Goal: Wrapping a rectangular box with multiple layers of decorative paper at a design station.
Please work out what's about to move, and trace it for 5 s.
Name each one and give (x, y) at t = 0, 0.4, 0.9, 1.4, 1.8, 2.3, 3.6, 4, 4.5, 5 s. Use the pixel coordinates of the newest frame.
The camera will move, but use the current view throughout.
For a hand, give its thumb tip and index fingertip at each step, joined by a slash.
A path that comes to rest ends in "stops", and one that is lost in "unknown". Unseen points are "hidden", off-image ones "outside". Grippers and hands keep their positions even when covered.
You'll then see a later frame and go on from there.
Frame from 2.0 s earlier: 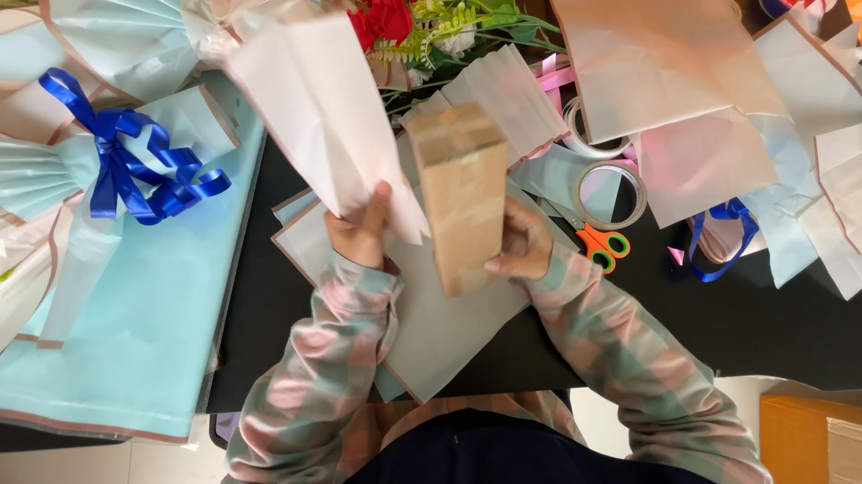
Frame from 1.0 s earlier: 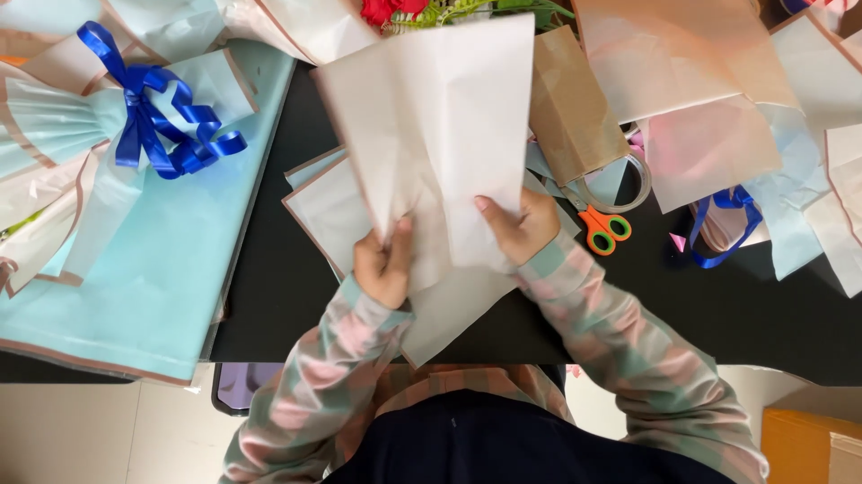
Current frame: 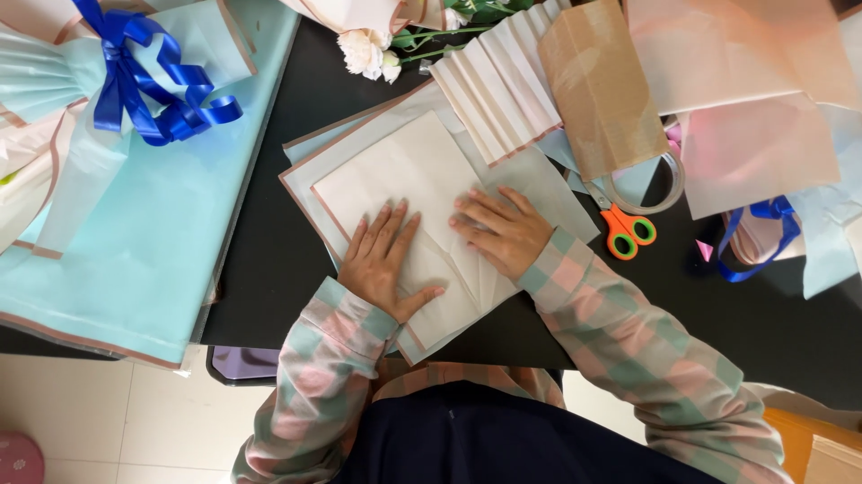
small pale pink paper sheet: (415, 226) (410, 222) (406, 210) (406, 241) (560, 133) (625, 105) (483, 279) stops
white paper sheet with brown border: (525, 181) (525, 181) (525, 181) (398, 130) (312, 178) (256, 169) (356, 148) (366, 168) (399, 304) (345, 263)
light blue paper sheet with brown border: (312, 141) (312, 141) (312, 141) (312, 141) (457, 267) (448, 242) (502, 248) (463, 293) (410, 164) (418, 150)
left hand: (448, 289)/(418, 217) (429, 290)/(373, 199) (355, 230)/(322, 197) (303, 208)/(288, 169) (178, 193)/(122, 149) (104, 194)/outside (202, 178)/(140, 139) (218, 182)/(193, 138) (264, 228)/(267, 215) (203, 202)/(194, 204)
right hand: (468, 242)/(449, 224) (463, 275)/(451, 212) (459, 329)/(437, 266) (476, 298)/(451, 273) (628, 177)/(642, 143) (640, 183)/(631, 195) (507, 173)/(456, 163) (538, 92)/(449, 123) (472, 141)/(469, 133) (488, 132)/(510, 144)

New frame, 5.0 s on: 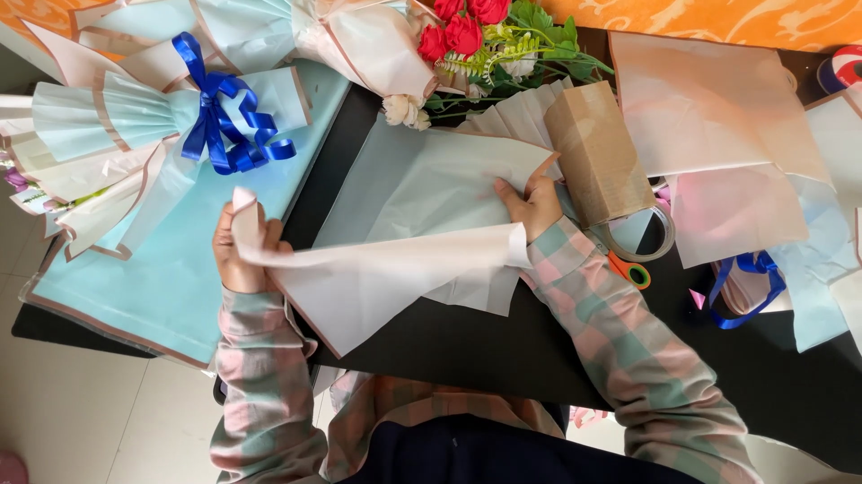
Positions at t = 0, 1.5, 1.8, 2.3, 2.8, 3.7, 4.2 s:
white paper sheet with brown border: (370, 276) (332, 232) (349, 218) (367, 236) (311, 251) (378, 287) (378, 287)
light blue paper sheet with brown border: (438, 195) (518, 210) (589, 130) (597, 99) (453, 257) (451, 280) (450, 231)
left hand: (259, 217)/(252, 217) (212, 216)/(216, 223) (235, 211)/(236, 214) (305, 202)/(247, 164) (316, 234)/(257, 165) (375, 240)/(314, 180) (344, 193)/(344, 200)
right hand: (500, 182)/(519, 194) (547, 164)/(560, 126) (659, 139)/(681, 100) (817, 109)/(848, 97) (514, 185)/(529, 148) (503, 210)/(514, 135) (536, 227)/(541, 121)

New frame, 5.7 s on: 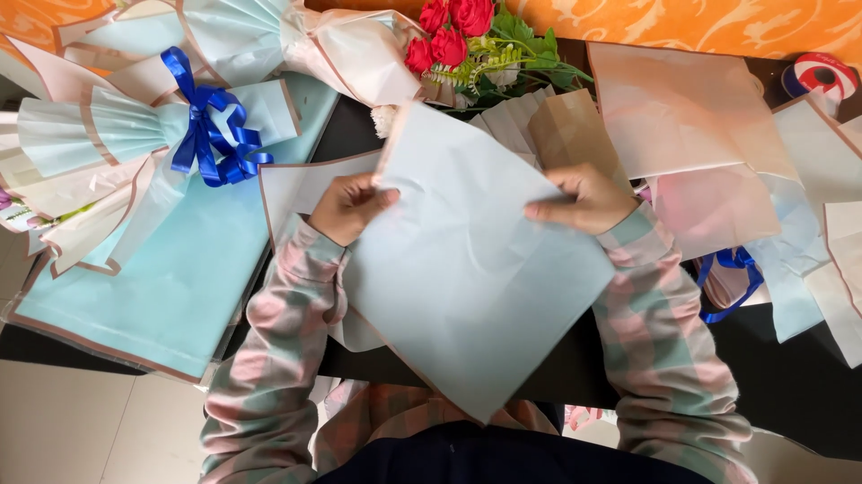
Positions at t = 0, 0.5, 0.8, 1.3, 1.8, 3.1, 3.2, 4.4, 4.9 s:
light blue paper sheet with brown border: (471, 255) (455, 157) (456, 211) (424, 233) (416, 224) (415, 234) (415, 234) (413, 238) (458, 164)
left hand: (403, 194)/(405, 193) (333, 171)/(334, 179) (287, 209)/(314, 200) (333, 279)/(340, 277) (325, 258)/(320, 269) (337, 269)/(315, 277) (341, 263)/(317, 272) (336, 275)/(301, 226) (347, 267)/(317, 228)
right hand: (522, 212)/(523, 210) (558, 146)/(554, 146) (596, 197)/(584, 170) (523, 269)/(505, 267) (510, 228)/(500, 217) (513, 243)/(514, 243) (509, 241)/(516, 245) (503, 244)/(512, 245) (563, 197)/(564, 180)

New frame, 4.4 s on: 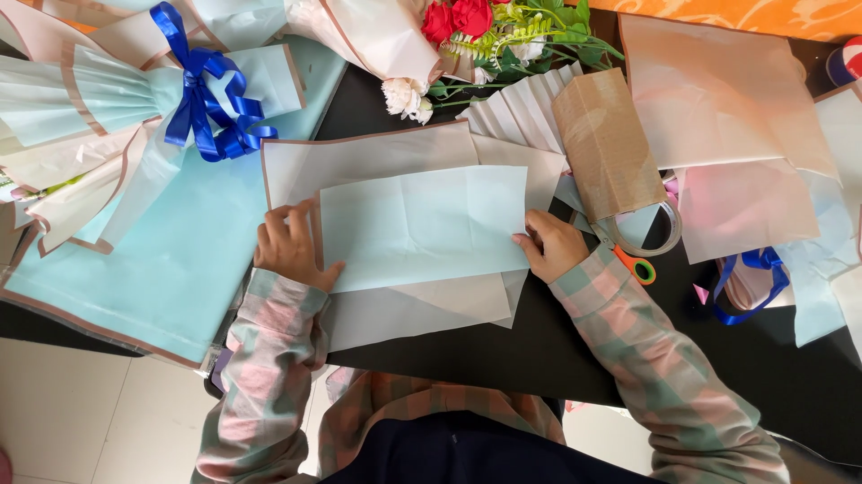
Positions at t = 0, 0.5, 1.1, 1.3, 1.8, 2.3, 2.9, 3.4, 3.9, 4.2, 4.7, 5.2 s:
light blue paper sheet with brown border: (423, 227) (476, 151) (471, 179) (471, 188) (460, 192) (434, 194) (417, 230) (407, 237) (425, 241) (430, 238) (436, 242) (436, 244)
left hand: (340, 262)/(304, 212) (353, 259)/(322, 215) (348, 171)/(328, 157) (376, 189)/(334, 138) (466, 308)/(480, 239) (474, 300)/(479, 230) (417, 249)/(413, 208) (329, 200)/(345, 159) (345, 240)/(350, 229) (348, 215)/(334, 231) (353, 215)/(333, 223) (366, 212)/(340, 207)
right hand: (516, 236)/(527, 238) (588, 192)/(591, 174) (567, 224)/(571, 210) (559, 223)/(559, 210) (557, 207)/(565, 183) (549, 244)/(537, 227) (494, 290)/(481, 291) (484, 303)/(482, 303) (521, 255)/(522, 269) (534, 251)/(541, 262) (521, 268)/(549, 272) (524, 264)/(529, 212)

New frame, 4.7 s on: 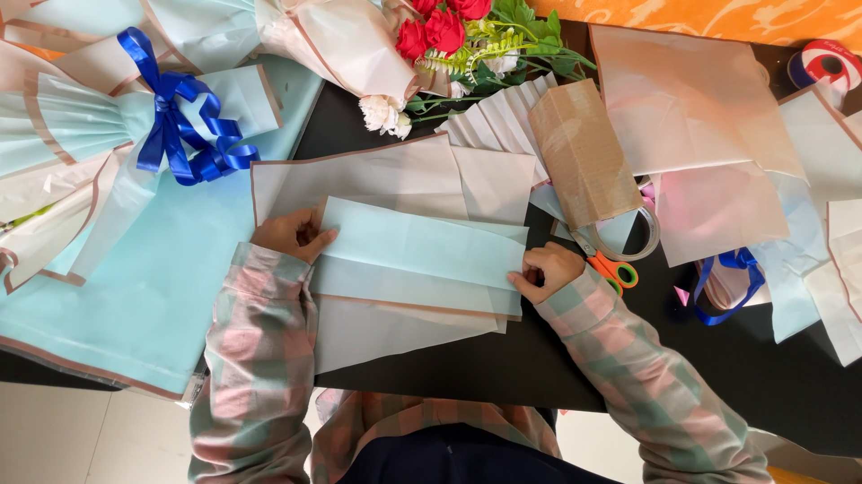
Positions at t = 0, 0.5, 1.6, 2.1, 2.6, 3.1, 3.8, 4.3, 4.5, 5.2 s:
brown cardboard box: (585, 153) (585, 153) (585, 153) (585, 153) (585, 153) (585, 153) (589, 152) (557, 192) (518, 217) (539, 222)
light blue paper sheet with brown border: (419, 257) (419, 259) (426, 223) (406, 164) (426, 158) (466, 139) (423, 120) (408, 112) (418, 112) (439, 122)
left hand: (334, 233)/(315, 242) (347, 230)/(320, 226) (228, 190)/(330, 158) (470, 246)/(443, 209) (460, 226)/(453, 231) (489, 245)/(471, 235) (458, 217)/(444, 216) (458, 212)/(444, 208) (472, 226)/(459, 224) (468, 241)/(459, 254)
right hand: (504, 279)/(532, 282) (507, 275)/(509, 224) (531, 240)/(535, 243) (523, 241)/(530, 241) (494, 258)/(511, 235) (498, 249)/(505, 231) (588, 199)/(646, 157) (564, 263)/(562, 194) (540, 283)/(528, 209) (559, 254)/(525, 224)

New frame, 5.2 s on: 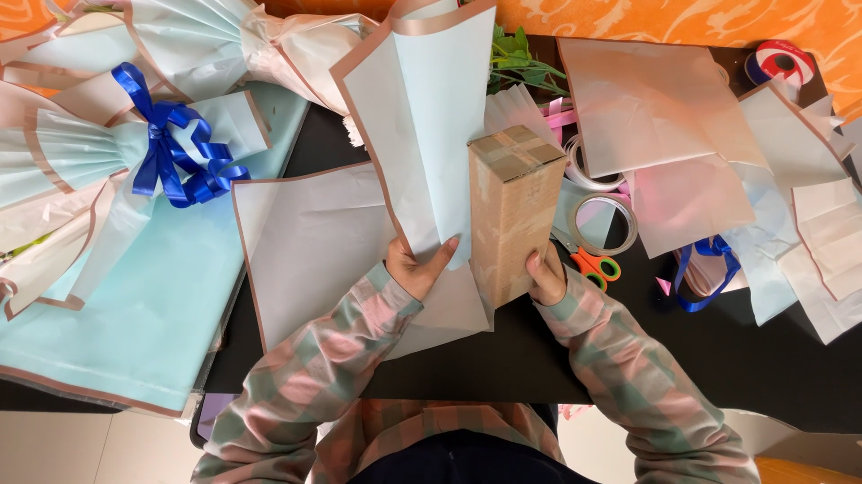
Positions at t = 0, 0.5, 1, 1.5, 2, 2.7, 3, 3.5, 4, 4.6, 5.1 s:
brown cardboard box: (513, 215) (517, 215) (543, 205) (552, 201) (535, 210) (532, 212) (532, 212) (529, 212) (530, 212) (524, 212) (520, 216)
light blue paper sheet with brown border: (418, 132) (425, 133) (453, 121) (467, 118) (435, 129) (402, 128) (412, 129) (417, 131) (400, 127) stops
left hand: (453, 242)/(445, 255) (462, 247)/(455, 252) (427, 221)/(420, 207) (444, 238)/(445, 238) (463, 245)/(443, 268) (450, 243)/(433, 265) (453, 247)/(437, 267) (454, 246)/(431, 274) (457, 237)/(440, 260) (457, 243)/(442, 258) (455, 240)/(442, 250)
right hand: (537, 247)/(504, 221) (537, 251)/(517, 229) (557, 246)/(541, 219) (571, 237)/(543, 220) (557, 245)/(531, 220) (558, 243)/(529, 227) (554, 241)/(525, 226) (554, 240)/(523, 229) (556, 237)/(519, 224) (551, 240)/(517, 227) (550, 248)/(518, 227)

